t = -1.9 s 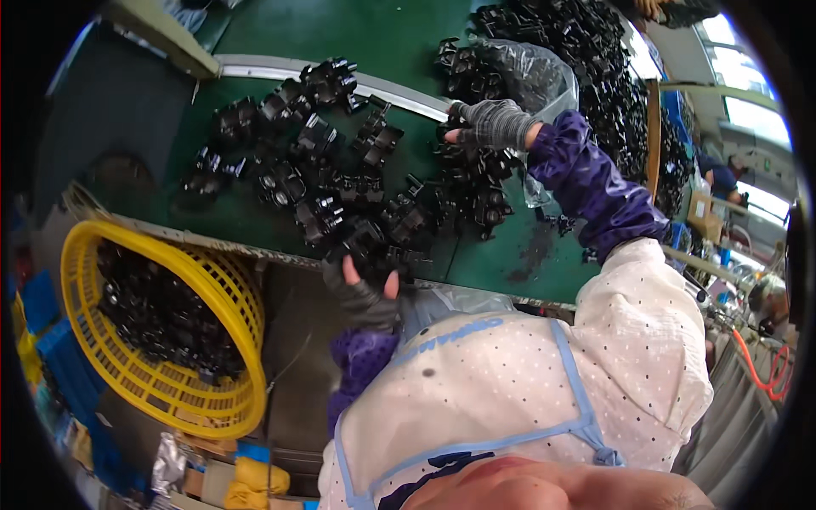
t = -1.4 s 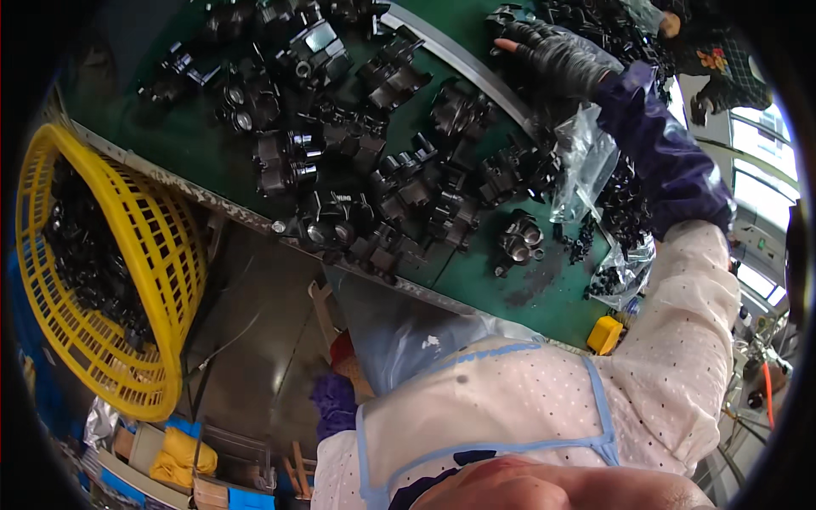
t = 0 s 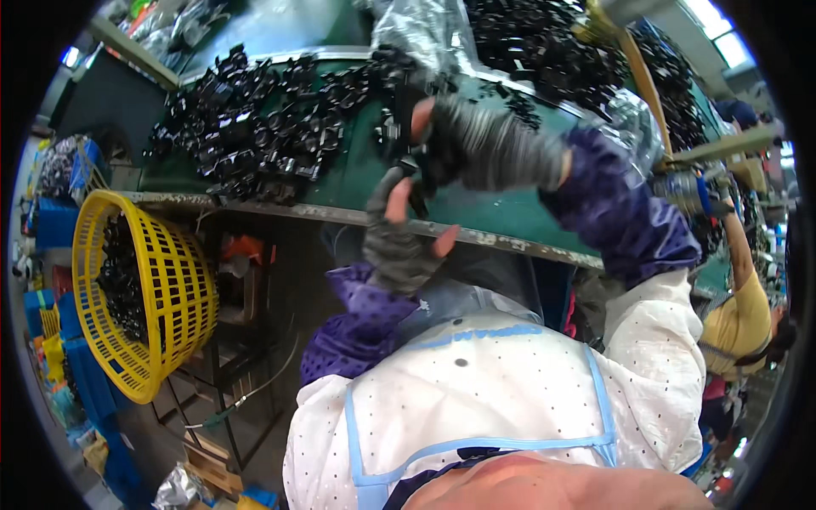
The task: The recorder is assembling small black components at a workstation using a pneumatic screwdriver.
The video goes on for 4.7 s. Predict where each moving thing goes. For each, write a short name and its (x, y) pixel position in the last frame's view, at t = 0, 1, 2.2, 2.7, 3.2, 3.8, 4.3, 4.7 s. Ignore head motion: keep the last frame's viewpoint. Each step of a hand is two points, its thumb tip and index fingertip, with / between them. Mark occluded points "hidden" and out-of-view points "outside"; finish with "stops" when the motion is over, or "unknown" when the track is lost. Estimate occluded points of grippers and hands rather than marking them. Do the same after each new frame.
clear plastic bag of parts: (423, 32) (443, 8) (427, 12) (449, 27) stops
left hand: (445, 216)/(411, 179) (417, 50)/(403, 19) (439, 131)/(436, 111) (399, 75)/(435, 75) (391, 75)/(415, 67) (401, 91)/(412, 83) (393, 89)/(412, 94) (431, 147)/(427, 161)
right hand: (430, 143)/(419, 128) (466, 64)/(462, 38) (417, 44)/(413, 19) (432, 73)/(425, 63) (426, 103)/(411, 78) (422, 110)/(425, 90) (418, 114)/(415, 95) (445, 169)/(456, 157)

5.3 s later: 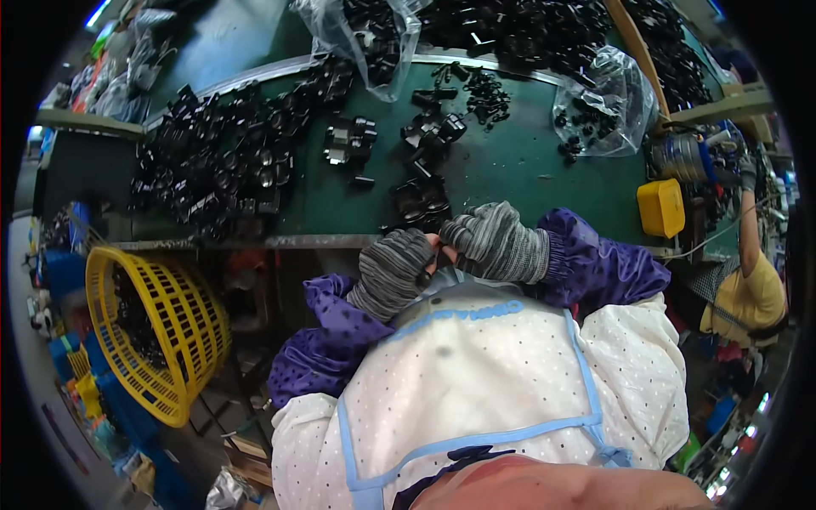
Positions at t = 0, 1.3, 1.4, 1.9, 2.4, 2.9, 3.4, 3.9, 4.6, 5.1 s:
black plastic housing: (433, 131) (433, 131) (433, 131) (433, 131) (433, 131) (433, 131) (433, 131) (434, 138) (425, 147) (418, 149)
black plastic housing: (421, 201) (466, 194) (467, 195) (480, 199) (471, 198) (458, 195) stops
left hand: (434, 250)/(435, 235) (465, 219)/(456, 211) (466, 219)/(457, 211) (468, 226)/(458, 184) (450, 219)/(449, 207) (459, 219)/(466, 216) (446, 216)/(447, 208) (426, 155)/(416, 146) (429, 168)/(417, 160) (438, 185)/(423, 142)
right hand: (454, 252)/(452, 240) (482, 196)/(477, 180) (486, 195)/(484, 179) (500, 195)/(503, 178) (468, 216)/(454, 195) (466, 227)/(446, 210) (460, 219)/(454, 203) (472, 158)/(473, 148) (447, 151)/(454, 140) (429, 203)/(419, 168)

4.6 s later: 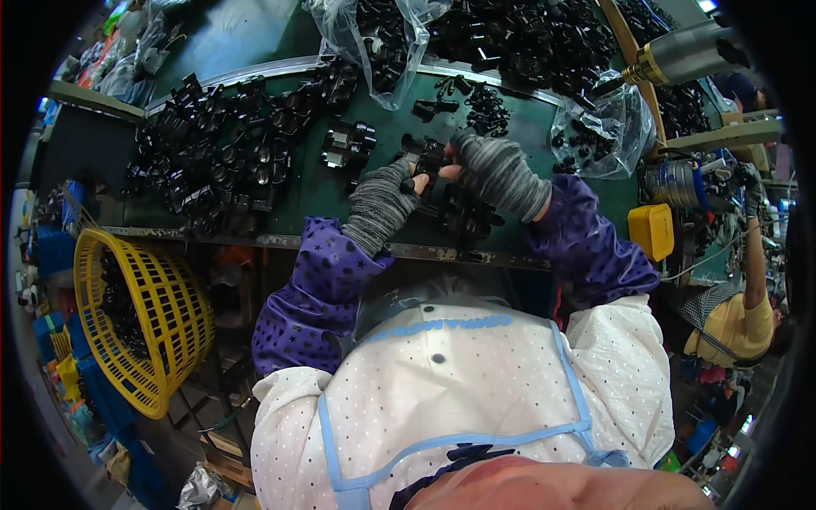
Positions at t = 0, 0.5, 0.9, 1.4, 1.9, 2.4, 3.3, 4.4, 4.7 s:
black plastic housing: (348, 144) (348, 144) (348, 144) (348, 144) (360, 142) (357, 162) hidden hidden hidden
black plastic housing: (423, 157) (418, 158) (398, 168) (398, 168) (398, 168) hidden hidden hidden hidden
left hand: (425, 178)/(414, 169) (433, 195)/(422, 152) (409, 189)/(418, 203) (407, 199)/(401, 200) (354, 158)/(348, 162) (374, 181)/(362, 179) (329, 156)/(367, 163) (304, 216)/(326, 230) (277, 218)/(266, 205)
right hand: (445, 162)/(453, 152) (424, 212)/(417, 177) (428, 195)/(423, 166) (416, 200)/(411, 183) (392, 144)/(394, 134) (382, 168)/(370, 142) (353, 205)/(343, 172) (323, 219)/(309, 214) (282, 199)/(275, 198)

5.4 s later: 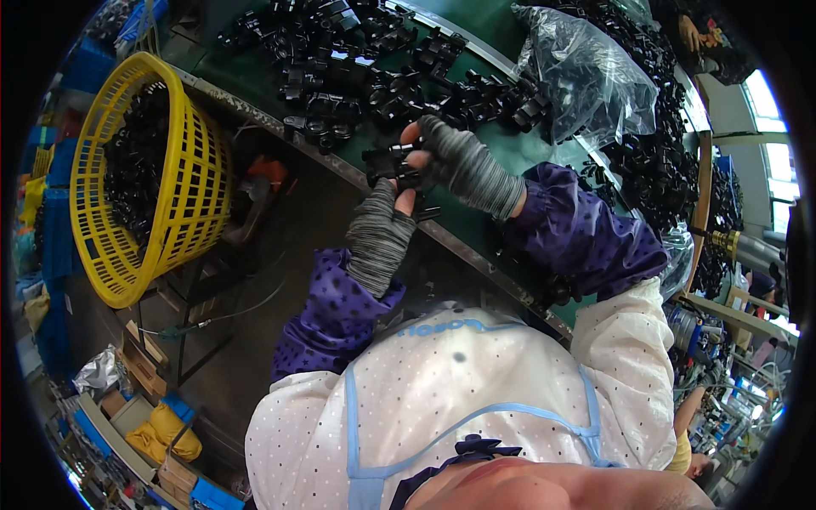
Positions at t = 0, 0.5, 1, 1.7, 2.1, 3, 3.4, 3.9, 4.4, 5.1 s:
black plastic housing: (393, 166) (474, 188) (496, 218) (511, 249) stops
black plastic housing: hidden hidden hidden (452, 129) (498, 156) (515, 171) (515, 171) (497, 157) (497, 153) (495, 150)
left hand: (408, 188)/(400, 182) (466, 212)/(454, 198) (408, 144)/(390, 128) (388, 144)/(412, 131) (422, 122)/(433, 121) (510, 208)/(501, 205) (523, 221)/(522, 241) (494, 188)/(495, 174) (487, 169)/(482, 174) (491, 169)/(476, 163)
right hand: (414, 165)/(405, 144) (491, 196)/(490, 182) (481, 219)/(469, 202) (460, 117)/(457, 92) (478, 165)/(481, 138) (499, 211)/(494, 184) (531, 240)/(526, 224) (525, 180)/(527, 174) (511, 167)/(515, 151) (518, 149)/(514, 171)

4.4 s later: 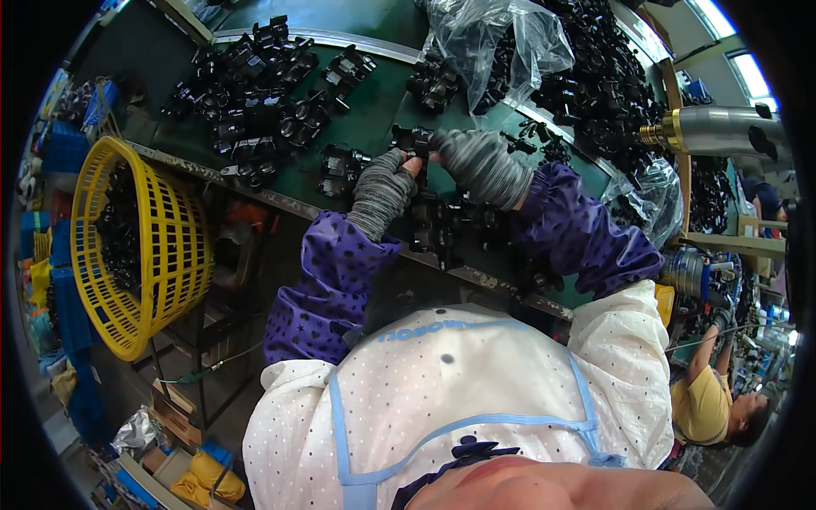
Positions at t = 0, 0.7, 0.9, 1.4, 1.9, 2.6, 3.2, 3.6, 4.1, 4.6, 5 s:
black plastic housing: (344, 171) (344, 171) (344, 171) (344, 171) (344, 171) (346, 161) (362, 177) (376, 182) (376, 190) stops
black plastic housing: (412, 143) (416, 140) (415, 140) (424, 147) (433, 155) stops
black plastic housing: (432, 84) (432, 84) (432, 84) (432, 84) (432, 84) (432, 84) (432, 84) (432, 84) (404, 104) (418, 98) (418, 98)
left hand: (416, 162)/(415, 168) (424, 160)/(411, 159) (425, 160)/(404, 153) (368, 131)/(417, 150) (406, 206)/(415, 215) (360, 188)/(345, 180) (384, 200)/(373, 190) (390, 207)/(377, 196) (298, 121)/(340, 125) (322, 95)/(364, 102) (309, 112)/(326, 111)
right hand: (430, 152)/(430, 135) (438, 132)/(442, 155) (433, 141)/(442, 157) (395, 185)/(397, 164) (422, 210)/(404, 194) (391, 161)/(394, 153) (385, 164)/(387, 150) (395, 144)/(416, 133) (427, 110)/(413, 83) (366, 168)/(352, 138) (414, 112)/(410, 90)

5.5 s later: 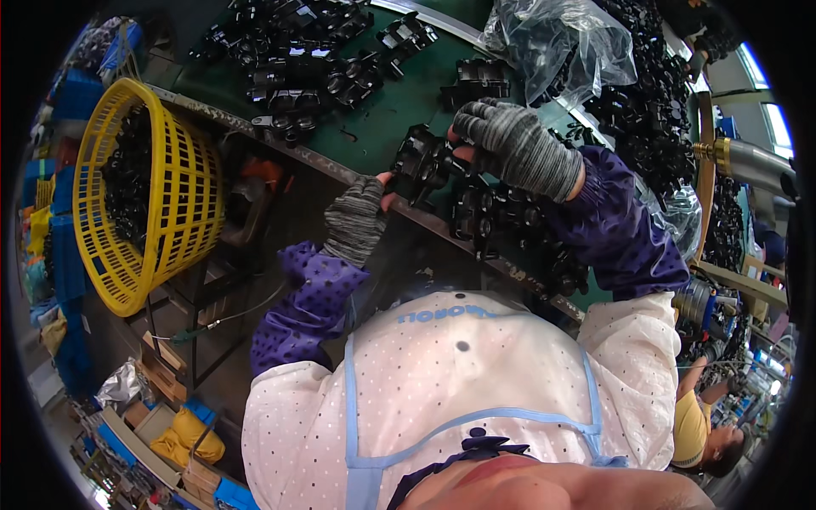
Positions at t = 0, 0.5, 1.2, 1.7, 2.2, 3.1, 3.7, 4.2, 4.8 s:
black plastic housing: hidden hidden hidden (289, 122) (289, 122) (289, 122) (289, 122) (327, 124) (423, 128)
left hand: (391, 194)/(387, 174) (437, 190)/(435, 195) (485, 116)/(478, 95) (485, 96)/(457, 84) (487, 100)/(464, 88) (465, 139)/(449, 126) (387, 161)/(392, 147) (330, 145)/(320, 104) (453, 159)/(446, 115)
right hand: (463, 153)/(458, 135) (456, 214)/(440, 190) (504, 114)/(509, 109) (498, 84)/(504, 78) (494, 84)/(500, 80) (469, 143)/(453, 113) (433, 161)/(427, 146) (470, 125)/(474, 114) (454, 137)/(453, 123)

